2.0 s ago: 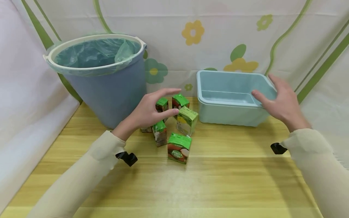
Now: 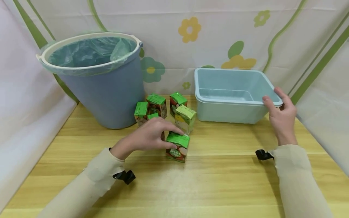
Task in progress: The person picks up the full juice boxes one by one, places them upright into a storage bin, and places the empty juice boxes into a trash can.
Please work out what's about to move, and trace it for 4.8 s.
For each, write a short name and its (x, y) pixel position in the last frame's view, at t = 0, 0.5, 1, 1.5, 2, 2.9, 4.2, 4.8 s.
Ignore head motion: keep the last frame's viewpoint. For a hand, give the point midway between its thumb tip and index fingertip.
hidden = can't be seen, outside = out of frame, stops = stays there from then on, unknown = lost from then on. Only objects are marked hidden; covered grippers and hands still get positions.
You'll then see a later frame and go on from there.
red juice box with green top: (177, 147) (180, 145) (186, 131) (189, 114) (192, 97) (205, 74) (220, 83) (220, 91)
left hand: (181, 144) (184, 141) (190, 124) (190, 105) (190, 85) (195, 62) (219, 72) (221, 82)

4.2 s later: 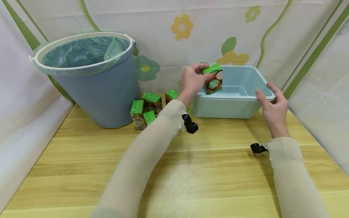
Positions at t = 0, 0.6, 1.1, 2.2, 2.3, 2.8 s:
red juice box with green top: (213, 79) (214, 87) (214, 91) (207, 91) stops
left hand: (212, 69) (215, 78) (211, 83) (214, 73) (213, 71) (198, 79)

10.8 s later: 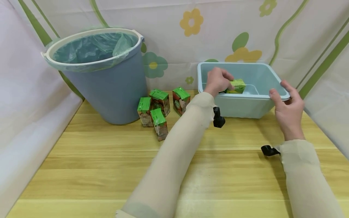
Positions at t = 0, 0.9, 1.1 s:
left hand: (236, 84) (237, 76) (238, 72)

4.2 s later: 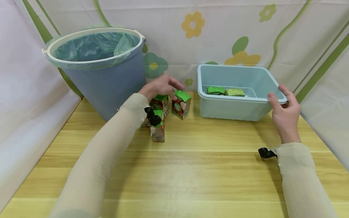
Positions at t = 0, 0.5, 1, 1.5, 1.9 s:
red juice box with green top: (181, 105) (182, 105) (182, 105) (184, 94) (182, 82)
left hand: (180, 94) (181, 95) (182, 97) (186, 81) (182, 68)

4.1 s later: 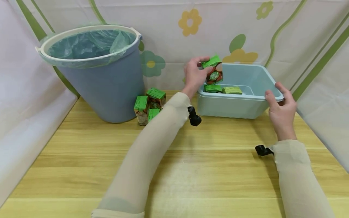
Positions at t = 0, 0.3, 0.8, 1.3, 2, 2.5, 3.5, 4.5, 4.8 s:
red juice box with green top: (214, 71) (214, 75) (215, 78) (215, 80) (214, 82) (210, 83) stops
left hand: (212, 61) (215, 67) (216, 72) (215, 75) (217, 76) (217, 73) (197, 56) (71, 47) (64, 55)

